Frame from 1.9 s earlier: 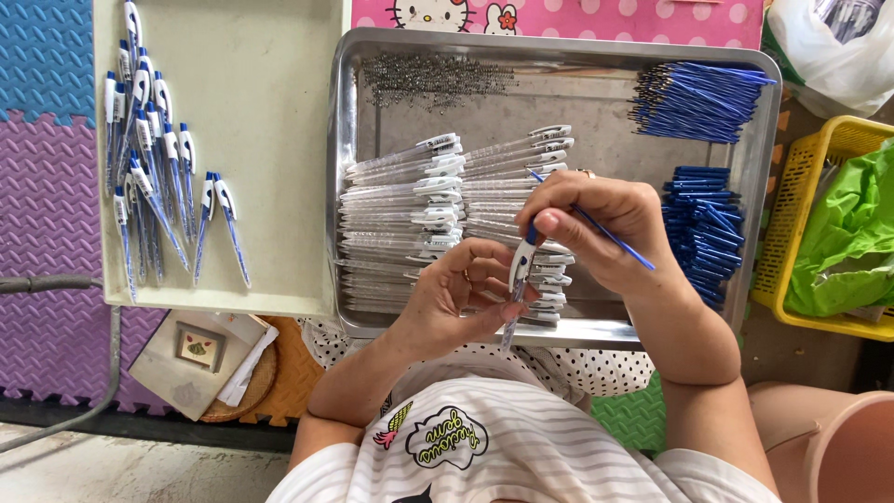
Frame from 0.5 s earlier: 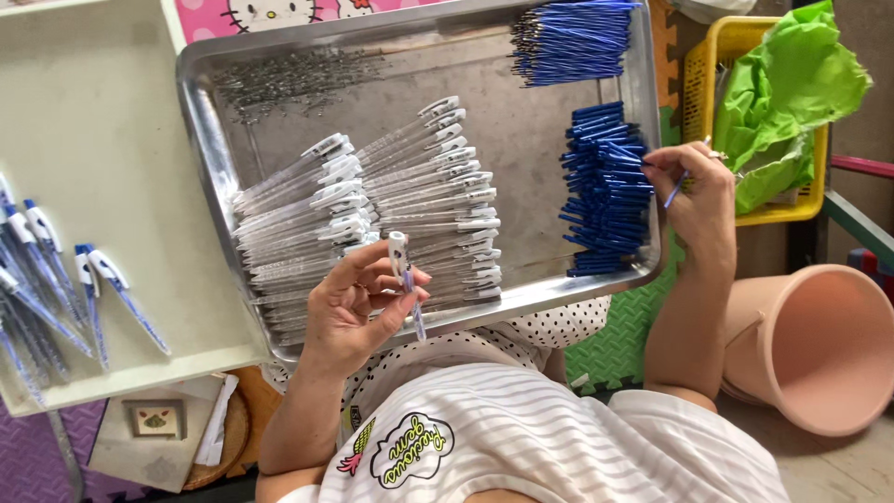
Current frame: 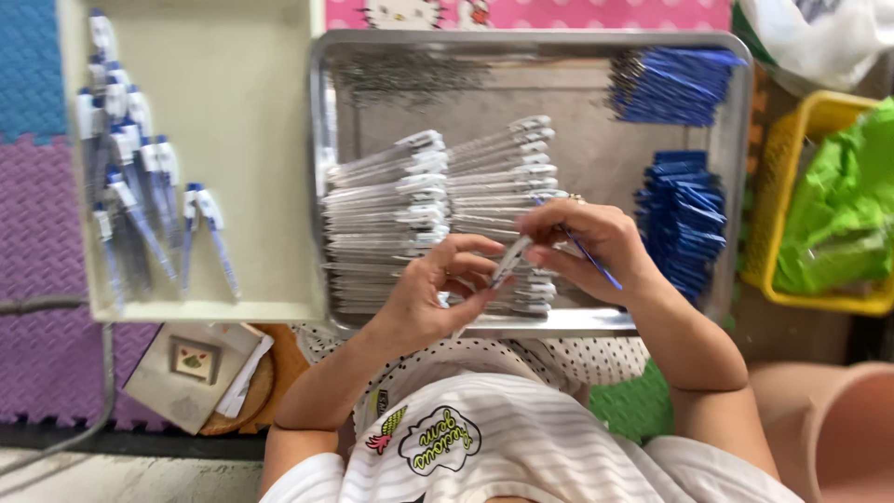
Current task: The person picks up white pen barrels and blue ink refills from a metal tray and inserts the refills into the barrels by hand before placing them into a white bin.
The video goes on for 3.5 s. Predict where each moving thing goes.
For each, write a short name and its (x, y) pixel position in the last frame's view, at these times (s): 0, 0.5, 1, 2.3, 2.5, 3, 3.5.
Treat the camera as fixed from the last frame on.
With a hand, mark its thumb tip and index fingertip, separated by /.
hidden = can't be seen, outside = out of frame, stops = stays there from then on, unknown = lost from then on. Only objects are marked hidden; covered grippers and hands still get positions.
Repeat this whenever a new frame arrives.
clear pen barrel with white clip: (503, 272) (450, 217) (389, 202) (370, 76) (383, 53) (426, 132) (500, 186)
blue ink refill: (581, 247) (565, 223) (571, 215) (755, 125) (749, 110) (645, 157) (595, 197)
blue ink refill: (500, 277) (453, 218) (492, 208) (693, 97) hidden hidden hidden
left hand: (497, 301)/(502, 246) (433, 225)/(448, 209) (357, 199)/(388, 188) (401, 71)/(396, 63) (406, 69)/(408, 39) (434, 119)/(423, 110) (271, 219)/(196, 201)
right hand: (524, 254)/(522, 228) (516, 222)/(508, 212) (524, 217)/(521, 203) (718, 104)/(714, 96) (725, 83)/(721, 71) (611, 128)/(601, 115) (555, 195)/(548, 184)

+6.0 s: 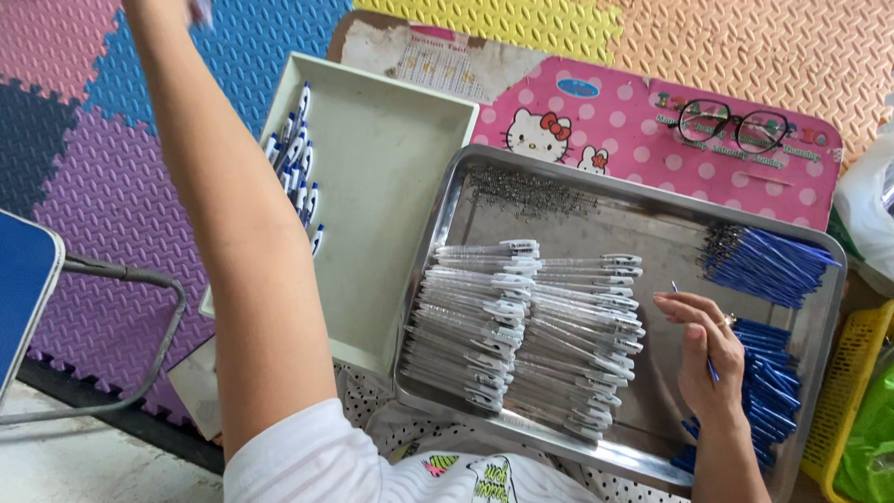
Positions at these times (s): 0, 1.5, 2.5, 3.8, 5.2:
clear pen barrel with white clip: hidden (137, 56) (557, 345) (550, 359) (552, 372)
blue ink refill: (696, 333) (686, 330) (661, 351) (612, 443) (682, 421)
blue ink refill: hidden hidden (546, 348) (538, 364) (541, 376)
blue pen push button: hidden hidden (582, 295) (558, 322) (568, 326)
right hand: (694, 323)/(657, 303) (684, 324)/(649, 304) (645, 340)/(611, 326) (555, 370)/(567, 390) (641, 365)/(606, 340)

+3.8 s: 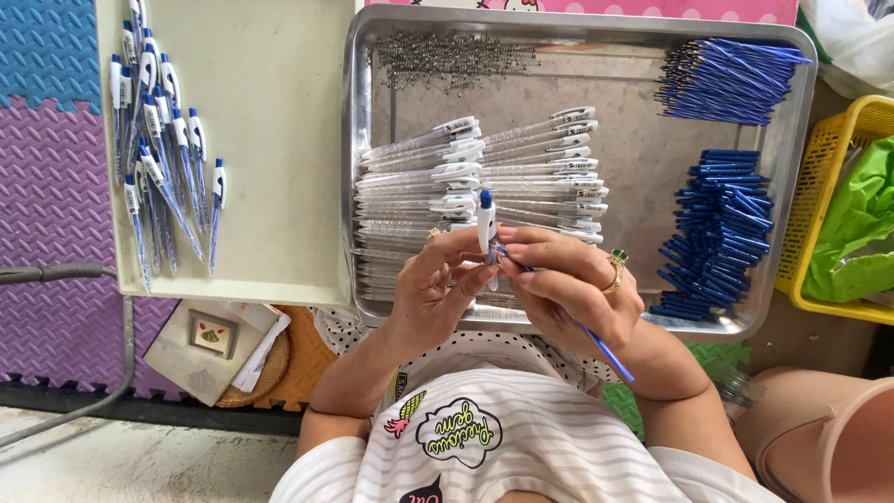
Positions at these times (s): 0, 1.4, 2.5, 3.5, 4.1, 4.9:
clear pen barrel with white clip: (489, 246) (499, 259) (520, 257) (502, 251) (462, 247) (518, 245)
blue ink refill: (573, 320) (647, 277) (670, 208) (787, 121) (804, 250) (638, 238)
blue ink refill: (490, 256) (499, 268) (514, 265) (501, 257) (461, 254) (511, 250)
blue pen push button: (486, 198) (505, 200) (570, 196) hidden (748, 216) hidden
left hand: (490, 270)/(489, 227) (497, 287)/(506, 243) (506, 290)/(522, 242) (492, 284)/(513, 238) (456, 278)/(467, 231) (481, 266)/(505, 237)
right hand: (500, 257)/(513, 276) (593, 224)/(551, 206) (585, 163)/(595, 172) (760, 79)/(756, 77) (759, 220)/(762, 217) (572, 217)/(566, 202)

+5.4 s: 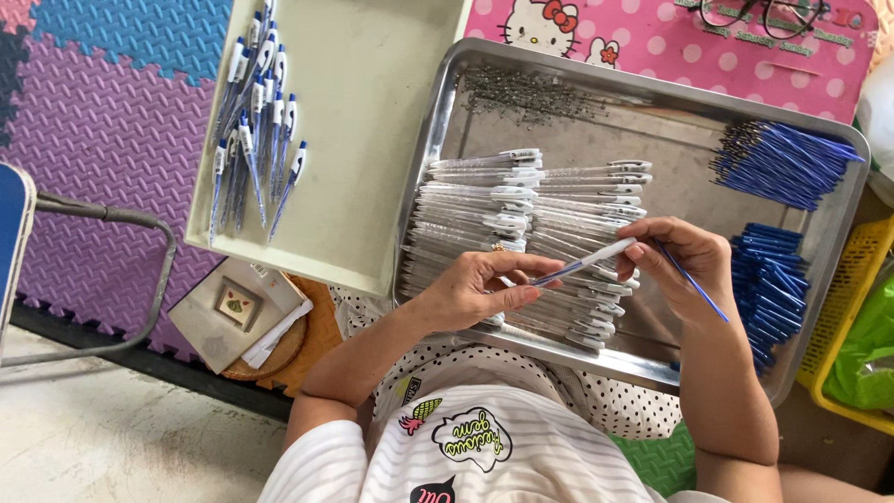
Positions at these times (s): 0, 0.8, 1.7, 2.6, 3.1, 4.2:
clear pen barrel with white clip: (576, 265) (569, 272) (470, 154) (500, 134) (469, 134) (422, 178)
blue ink refill: (684, 275) (686, 273) (655, 253) (855, 217) (824, 196) (549, 251)
blue ink refill: (567, 270) (564, 276) (565, 213) (801, 150) hidden hidden
left hand: (538, 294)/(558, 264) (526, 293)/(558, 270) (456, 149)/(480, 142) (524, 127)/(524, 130) (483, 124)/(487, 128) (432, 160)/(443, 162)
right hand: (626, 247)/(621, 233) (630, 247)/(622, 232) (606, 230)/(606, 220) (817, 165)/(817, 163) (818, 173)/(818, 161) (540, 224)/(541, 223)

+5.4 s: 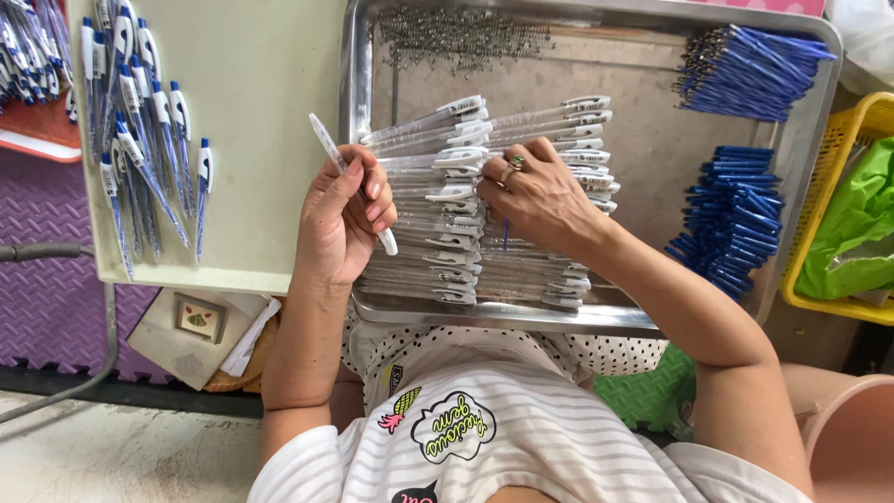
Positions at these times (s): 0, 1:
clear pen barrel with white clip: (353, 184) (423, 194)
blue ink refill: (507, 224) (512, 244)
left hand: (357, 161)/(369, 159) (413, 187)/(403, 167)
right hand: (491, 192)/(494, 196) (459, 214)/(451, 185)

